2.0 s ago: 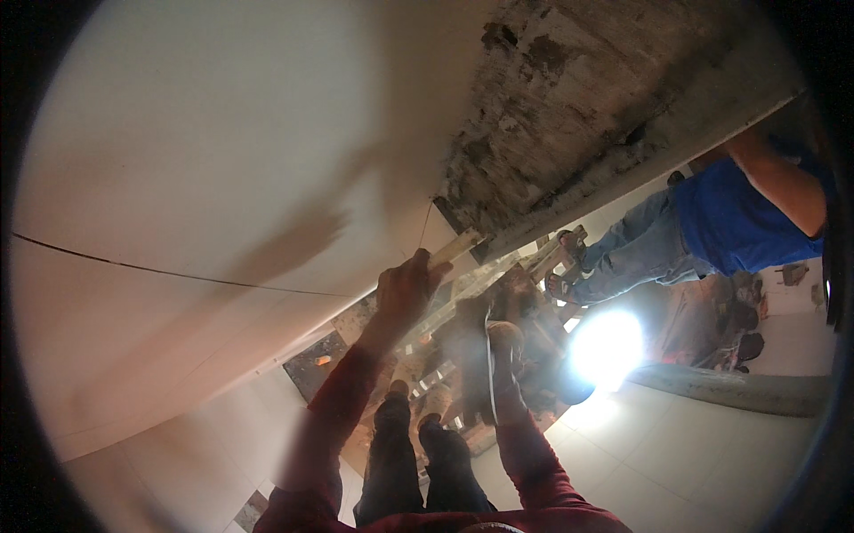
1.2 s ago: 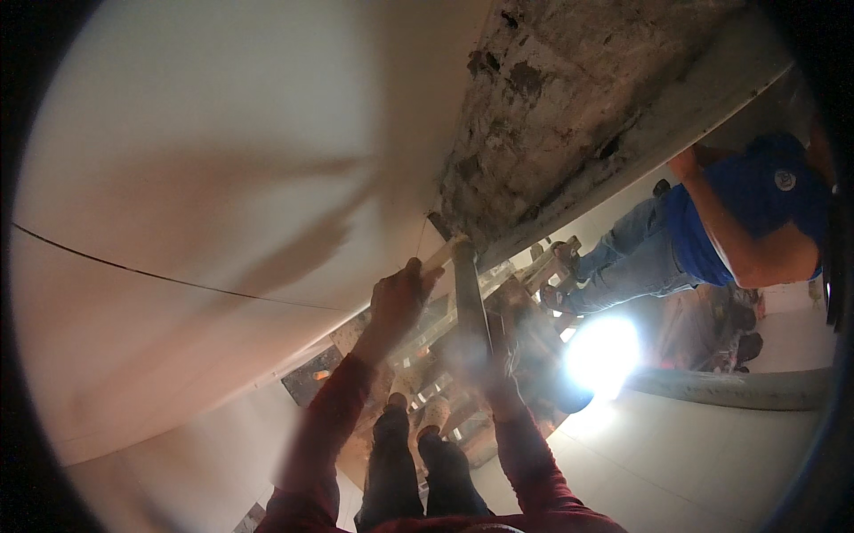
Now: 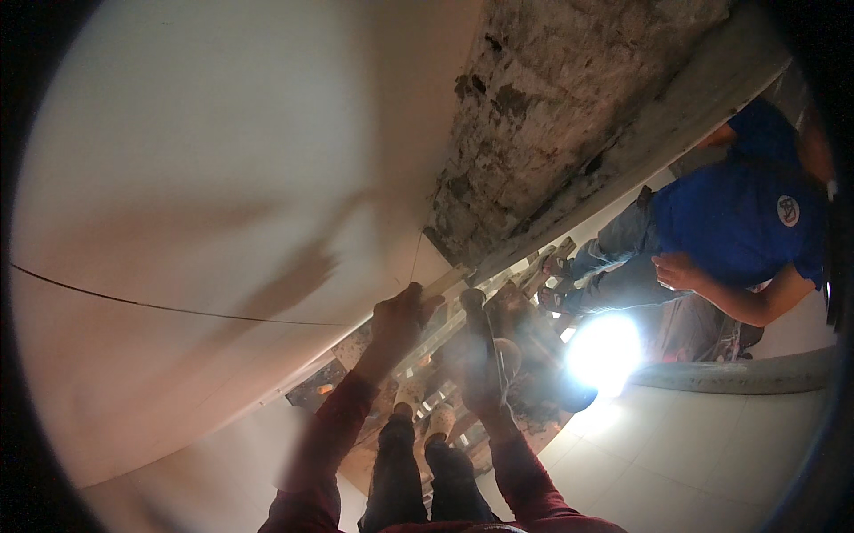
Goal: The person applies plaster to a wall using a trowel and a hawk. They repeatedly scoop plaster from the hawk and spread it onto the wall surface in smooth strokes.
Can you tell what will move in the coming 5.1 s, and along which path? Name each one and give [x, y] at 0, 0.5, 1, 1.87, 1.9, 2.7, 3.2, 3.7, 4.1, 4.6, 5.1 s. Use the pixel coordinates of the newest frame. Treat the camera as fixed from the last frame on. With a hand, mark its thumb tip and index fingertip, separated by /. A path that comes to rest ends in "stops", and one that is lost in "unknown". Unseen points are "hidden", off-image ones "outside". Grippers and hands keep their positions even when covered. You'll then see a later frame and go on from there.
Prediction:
pale flat chisel: [438, 286] [434, 274] [434, 282] [430, 274] [429, 275] [426, 273] [433, 299] [427, 286] [440, 290] stops
dark claw hammer: [478, 341] [482, 312] [468, 345] [464, 333] [465, 342] [464, 324] [472, 352] [444, 324] [473, 349] [477, 350] [471, 336]
left hand: [438, 299]/[416, 300] [439, 292]/[416, 297] [439, 294]/[416, 295] [432, 286]/[410, 289] [431, 285]/[410, 288] [428, 284]/[407, 290] [433, 309]/[412, 311] [434, 296]/[411, 299] stops
right hand: [456, 369]/[463, 354] [458, 354]/[464, 341] [452, 365]/[466, 347] [470, 345]/[446, 339] [470, 347]/[446, 340] [449, 339]/[462, 324] [454, 376]/[469, 357] [444, 358]/[463, 339] [453, 360]/[467, 340] stops

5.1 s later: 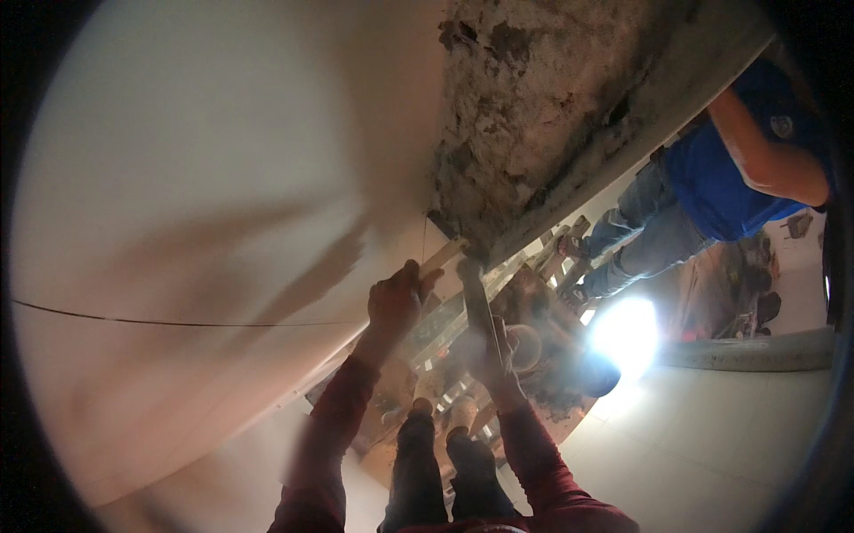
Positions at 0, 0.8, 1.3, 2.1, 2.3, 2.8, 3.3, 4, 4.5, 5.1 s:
pale flat chisel: [436, 261] [433, 259] [434, 247] [434, 247] [444, 245] [435, 254] [435, 263] [430, 262] [436, 241] [434, 242]
dark claw hammer: [479, 310] [474, 298] [476, 284] [487, 313] [491, 334] [483, 336] [479, 308] [482, 339] [479, 328] [488, 280]
left hand: [440, 272]/[414, 280] [436, 270]/[414, 278] [436, 260]/[412, 269] [433, 261]/[409, 270] [443, 263]/[420, 273] [435, 271]/[420, 277] [435, 277]/[412, 282] [426, 277]/[421, 269] [433, 260]/[418, 264] [434, 256]/[415, 260]
right hand: [462, 332]/[475, 315] [460, 327]/[469, 314] [456, 314]/[466, 298] [469, 341]/[472, 323] [473, 363]/[475, 349] [466, 362]/[471, 350] [456, 334]/[458, 323] [475, 362]/[472, 351] [457, 352]/[471, 333] [462, 329]/[472, 305]

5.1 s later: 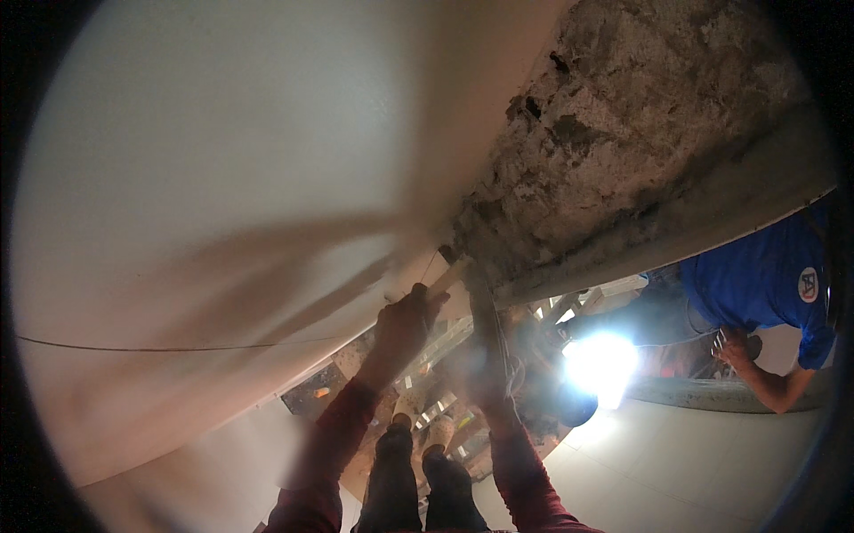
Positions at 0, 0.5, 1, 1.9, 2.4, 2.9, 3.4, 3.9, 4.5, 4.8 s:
pale flat chisel: [442, 284] [440, 294] [437, 290] [440, 327] [432, 308] [449, 288] [437, 288] [437, 288] [433, 284] [442, 281]
dark claw hammer: [486, 320] [479, 361] [473, 350] [484, 354] [465, 382] [476, 360] [473, 319] [475, 322] [466, 316] [479, 315]
left hand: [441, 298]/[422, 299] [441, 312]/[421, 314] [438, 305]/[418, 308] [434, 342]/[420, 335] [432, 320]/[416, 318] [447, 305]/[431, 304] [440, 301]/[422, 302] [438, 304]/[417, 307] [436, 296]/[416, 301] [438, 296]/[417, 300]
right hand: [457, 363]/[468, 342] [460, 389]/[467, 377] [451, 378]/[467, 361] [458, 382]/[465, 369] [448, 409]/[455, 395] [459, 381]/[472, 367] [451, 357]/[458, 343] stops

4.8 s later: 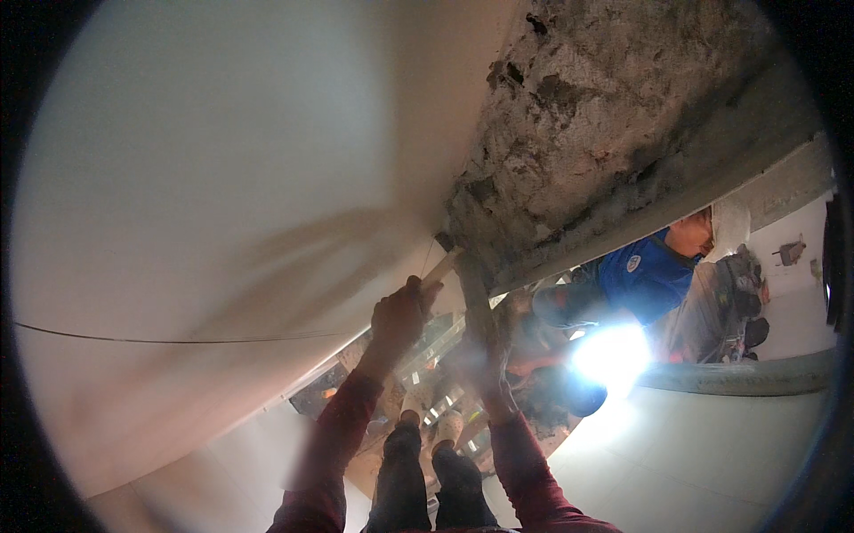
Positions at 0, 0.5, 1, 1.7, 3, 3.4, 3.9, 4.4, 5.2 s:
pale flat chisel: [436, 273] [428, 276] [428, 296] [433, 292] [427, 277] [432, 281] [428, 284] [428, 277] [441, 271]
dark claw hammer: [478, 306] [471, 305] [481, 361] [456, 330] [468, 339] [472, 345] [473, 338] [467, 314] [483, 343]
left hand: [433, 289]/[412, 294] [430, 291]/[411, 295] [421, 320]/[417, 310] [432, 305]/[418, 298] [427, 292]/[413, 287] [431, 298]/[414, 292] [427, 300]/[413, 296] [428, 293]/[412, 290] [437, 293]/[429, 289]
right hand: [452, 345]/[458, 336] [457, 347]/[462, 336] [469, 391]/[470, 384] [450, 361]/[460, 348] [454, 363]/[465, 347] [452, 352]/[460, 338] [455, 367]/[466, 349] [450, 350]/[457, 339] [457, 369]/[466, 354]

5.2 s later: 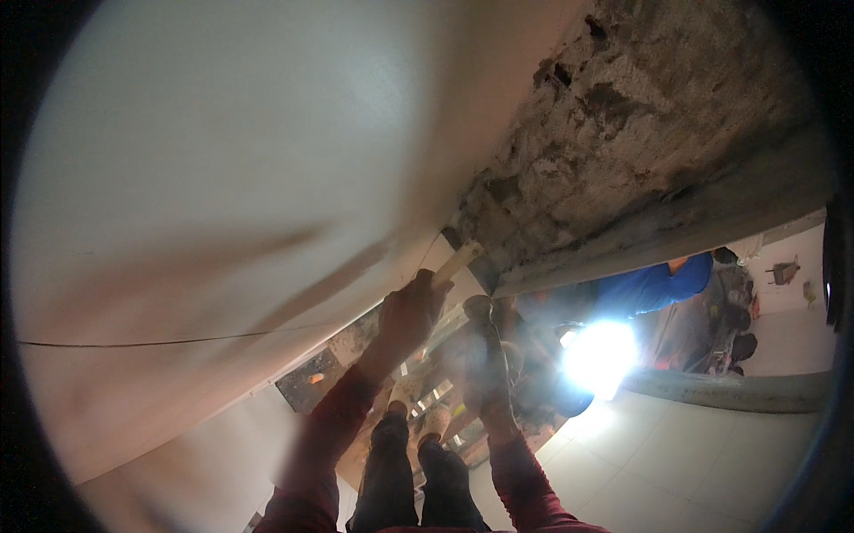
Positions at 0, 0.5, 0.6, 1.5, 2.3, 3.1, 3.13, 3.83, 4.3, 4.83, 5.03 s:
pale flat chisel: [451, 268] [446, 272] [445, 286] [430, 262] [432, 278] [455, 320] [456, 321] [454, 304] [453, 288] [346, 445] [297, 488]
dark claw hammer: [486, 344] [505, 301] [500, 327] [447, 300] [459, 339] [475, 393] [477, 398] [488, 374] [478, 335] [484, 468] [497, 484]
left hand: [445, 290]/[436, 286] [438, 291]/[424, 294] [442, 303]/[424, 301] [432, 300]/[426, 286] [422, 311]/[418, 301] [449, 338]/[432, 327] [451, 336]/[432, 326] [457, 319]/[435, 316] [448, 308]/[428, 308] [344, 459]/[342, 454] [302, 483]/[302, 490]
right hand: [457, 368]/[467, 353] [472, 344]/[480, 323] [471, 363]/[475, 346] [451, 345]/[469, 324] [448, 385]/[464, 358] [453, 421]/[473, 395] [457, 418]/[476, 392] [466, 378]/[479, 356] [465, 372]/[478, 354] [483, 481]/[496, 473] [487, 497]/[490, 498]

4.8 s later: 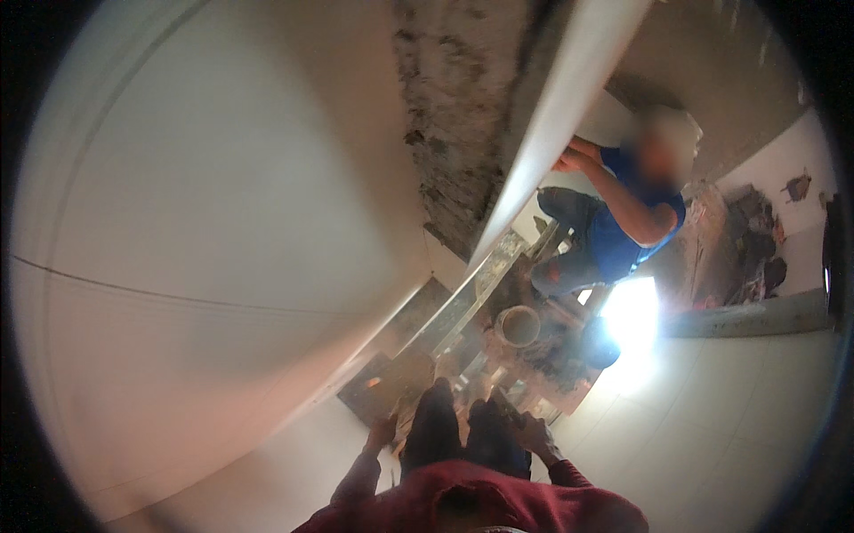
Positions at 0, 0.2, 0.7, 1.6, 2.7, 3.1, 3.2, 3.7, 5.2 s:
pale flat chisel: [395, 412] [358, 458] [396, 376] [392, 398] [405, 319] [424, 256] [425, 255] [427, 260] [458, 235]
dark claw hammer: [510, 413] [533, 434] hidden hidden hidden [553, 435] [549, 439] [538, 430] [546, 272]
left hand: [394, 423]/[393, 421] [361, 452]/[362, 459] [401, 396]/[394, 391] [400, 410]/[395, 406] [408, 329]/[421, 339] [420, 266]/[438, 274] [422, 267]/[440, 275] [424, 275]/[440, 286] [455, 261]/[438, 260]
right hand: [509, 424]/[522, 418] [524, 448]/[528, 449] [556, 421]/[559, 422] [556, 401]/[561, 401] [555, 417]/[559, 416] [545, 447]/[551, 446] [543, 453]/[549, 452] [533, 453]/[539, 451] [503, 320]/[511, 301]

